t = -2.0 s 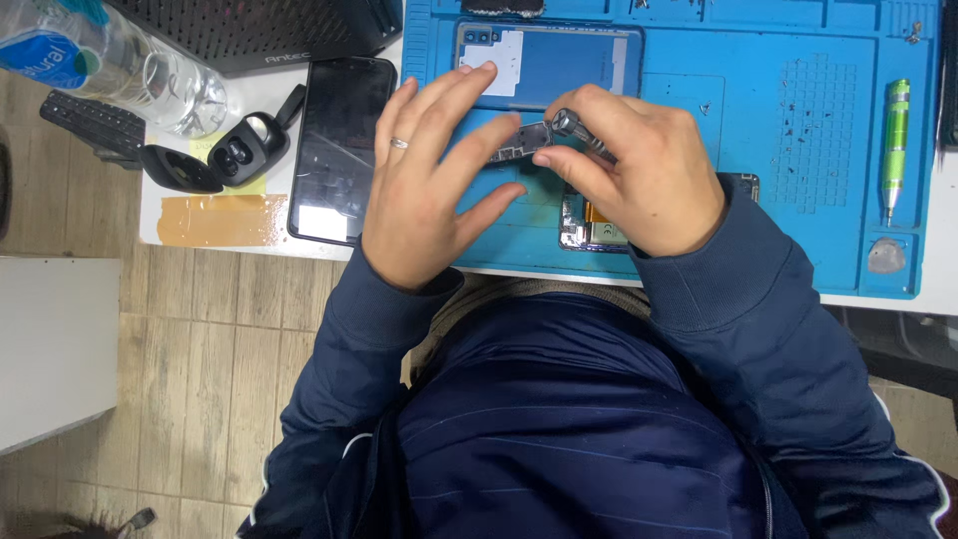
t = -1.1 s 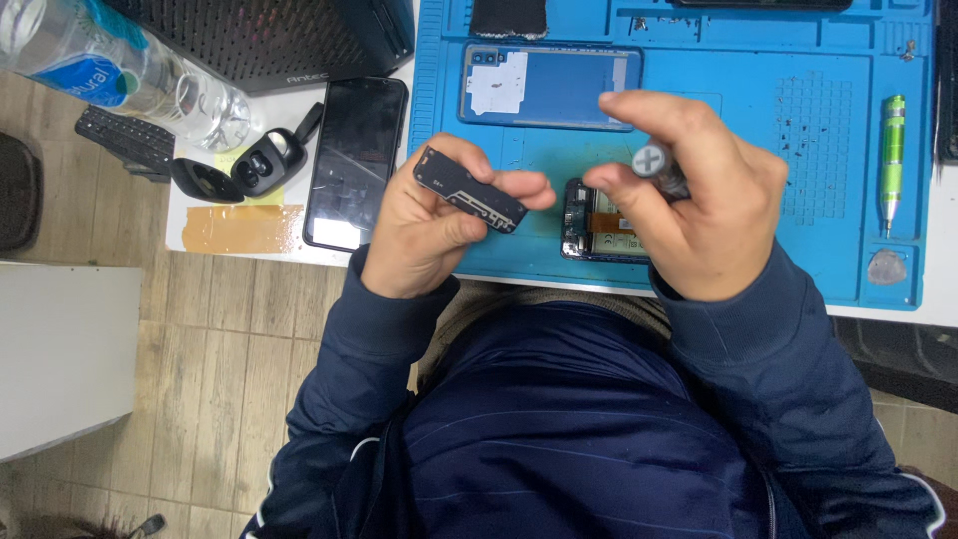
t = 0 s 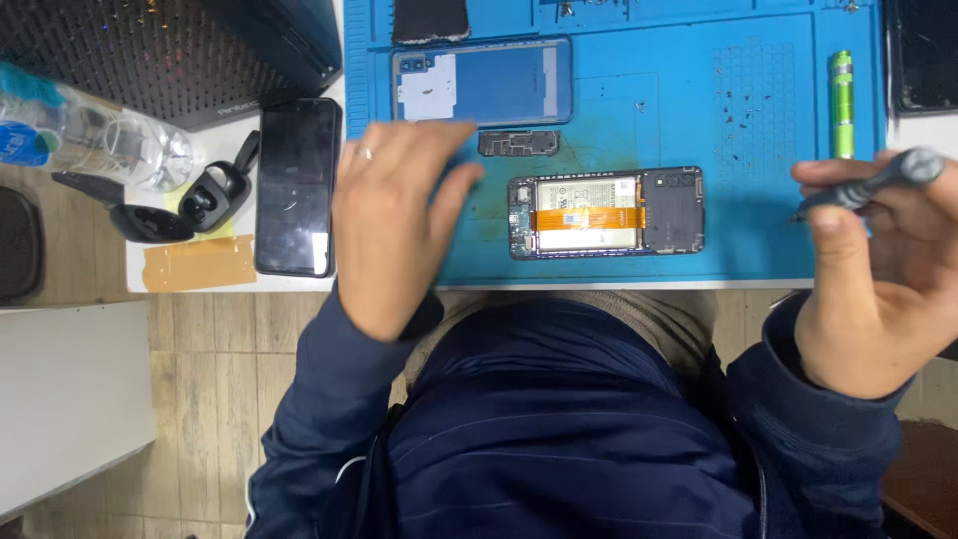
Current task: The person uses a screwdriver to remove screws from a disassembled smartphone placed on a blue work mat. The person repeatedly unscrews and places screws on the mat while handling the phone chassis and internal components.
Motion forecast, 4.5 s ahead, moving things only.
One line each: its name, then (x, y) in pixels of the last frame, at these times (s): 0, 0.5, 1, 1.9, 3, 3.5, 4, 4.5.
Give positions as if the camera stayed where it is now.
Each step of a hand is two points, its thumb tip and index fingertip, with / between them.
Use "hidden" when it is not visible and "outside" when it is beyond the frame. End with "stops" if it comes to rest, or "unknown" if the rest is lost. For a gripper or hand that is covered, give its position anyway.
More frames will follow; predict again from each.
gray precision screwdriver: (861, 190) (778, 110) (715, 109) (678, 122) (675, 120) (676, 120) (682, 124) (734, 107)
left hand: (475, 164)/(470, 135) (576, 263)/(590, 151) (571, 261)/(576, 174) (571, 260)/(579, 184) (594, 259)/(606, 205) (594, 262)/(605, 208) (592, 263)/(604, 209) (592, 267)/(604, 198)
right hand: (820, 196)/(884, 167) (733, 119)/(874, 35) (685, 121)/(768, 58) (683, 137)/(713, 65) (633, 142)/(698, 64) (680, 138)/(707, 54) (693, 143)/(714, 64) (686, 131)/(803, 37)

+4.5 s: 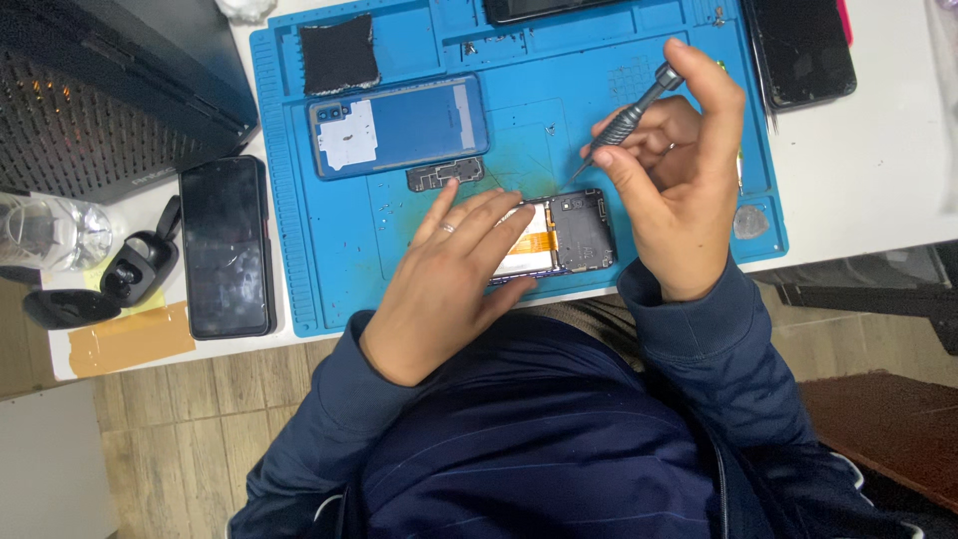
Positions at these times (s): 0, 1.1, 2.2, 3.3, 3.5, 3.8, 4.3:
gray precision screwdriver: (629, 120) (674, 112) (683, 113) (655, 126) (651, 128) (644, 131) (646, 136)
left hand: (533, 280)/(532, 214) (540, 175)/(549, 190) (552, 177)/(541, 192) (560, 276)/(552, 205) stops
right hand: (593, 145)/(673, 54) (633, 133)/(743, 47) (640, 131)/(751, 49) (639, 133)/(689, 69) (637, 134)/(690, 70) (637, 141)/(677, 76) (641, 138)/(680, 80)

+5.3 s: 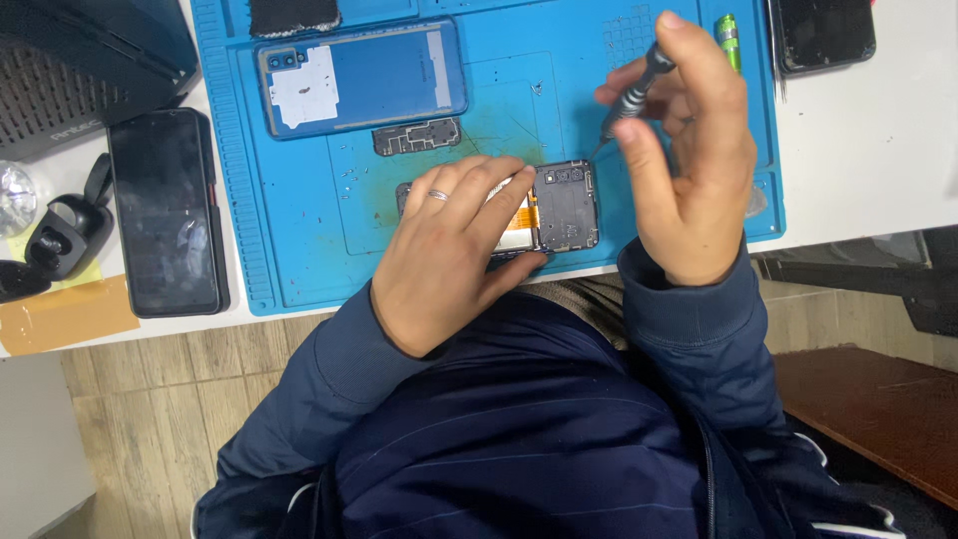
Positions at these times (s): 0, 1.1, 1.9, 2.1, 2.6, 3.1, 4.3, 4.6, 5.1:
gray precision screwdriver: (632, 100) (639, 104) (642, 102) (646, 96) (709, 83) (732, 77) (738, 79) stops
left hand: (544, 252)/(531, 177) (543, 254)/(545, 197) (542, 255)/(544, 198) (541, 254)/(543, 200) (546, 214)/(554, 189) (578, 157)/(575, 166) (583, 135)/(576, 162) (586, 131)/(582, 159) (521, 109)/(520, 131)
right hand: (620, 114)/(668, 33) (649, 116)/(680, 35) (649, 122)/(686, 31) (622, 117)/(693, 25) (675, 96)/(800, 8) (692, 90)/(829, 4) (704, 88)/(842, 4) stops

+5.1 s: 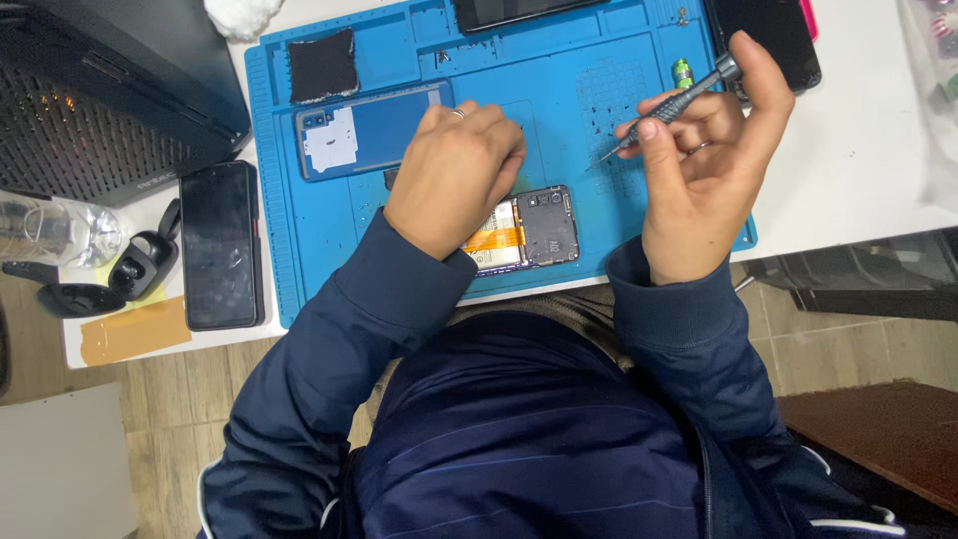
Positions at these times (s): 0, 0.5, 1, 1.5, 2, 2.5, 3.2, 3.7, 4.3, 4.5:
gray precision screwdriver: (674, 106) (670, 108) (588, 151) (643, 150) (605, 157) (607, 156) (595, 165) (582, 172) stops
left hand: (506, 147)/(506, 165) (497, 151)/(506, 171) (511, 273)/(509, 213) (512, 269)/(518, 235) (511, 272)/(517, 235) (510, 277)/(509, 221) stops
right hand: (648, 114)/(744, 47) (649, 115)/(741, 47) (574, 166)/(622, 93) (636, 148)/(708, 93) (594, 161)/(640, 104) (598, 162)/(642, 104) (591, 170)/(628, 111) (600, 176)/(598, 124) (584, 175)/(611, 117) (595, 175)/(611, 118)

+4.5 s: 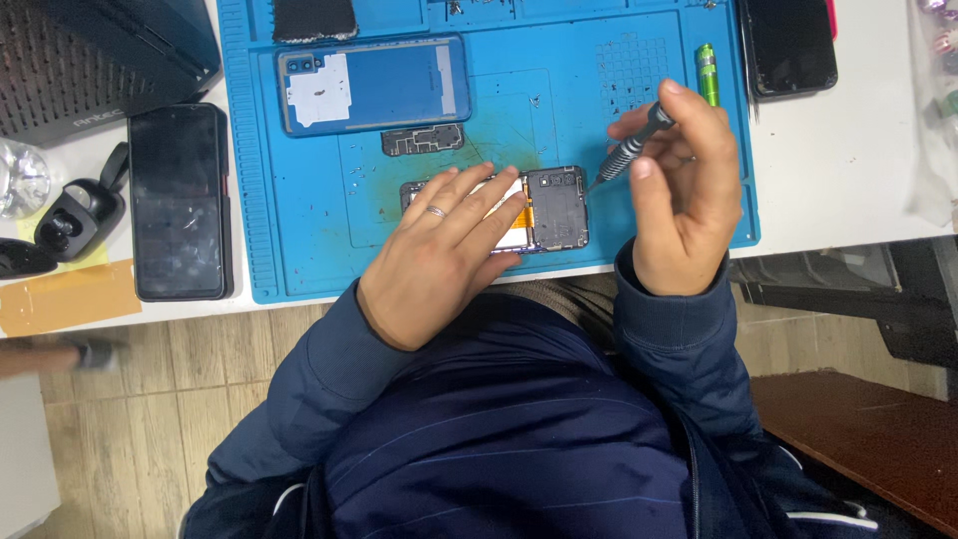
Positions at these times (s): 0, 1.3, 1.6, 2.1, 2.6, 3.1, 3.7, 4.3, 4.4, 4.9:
gray precision screwdriver: (629, 150) (635, 144) (635, 144) (635, 147) (635, 148) (634, 142) (640, 141) stops
right hand: (635, 157)/(665, 95) (631, 156)/(674, 97) (636, 155)/(674, 95) (632, 158)/(680, 95) (656, 155)/(678, 97) (622, 157)/(676, 85) (622, 151)/(687, 86) (625, 153)/(684, 86) (626, 149)/(685, 81) (628, 147)/(694, 80)

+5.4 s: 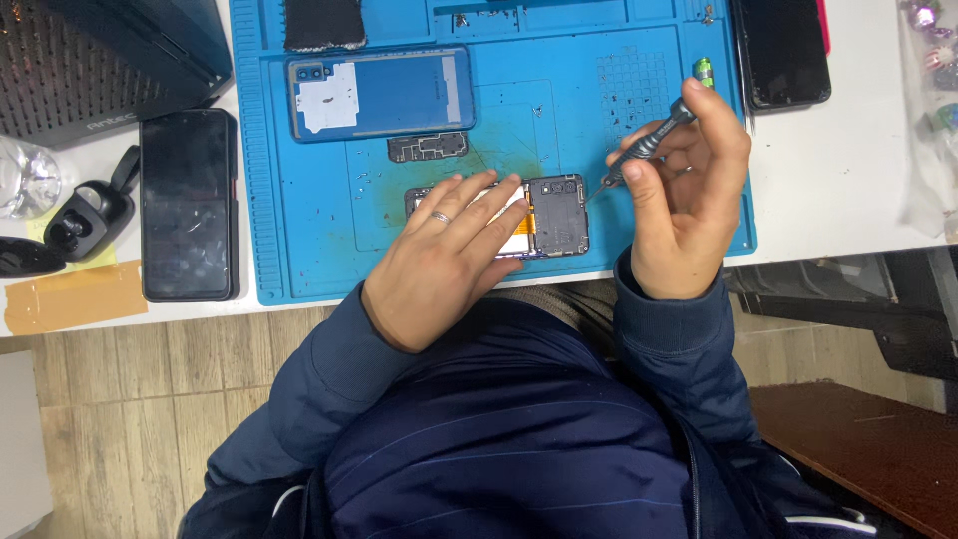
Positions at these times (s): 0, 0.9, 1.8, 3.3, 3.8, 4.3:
right hand: (629, 156)/(692, 93) (632, 155)/(683, 89) (633, 139)/(689, 72) (605, 174)/(666, 98) (616, 170)/(671, 110) (643, 167)/(677, 109)

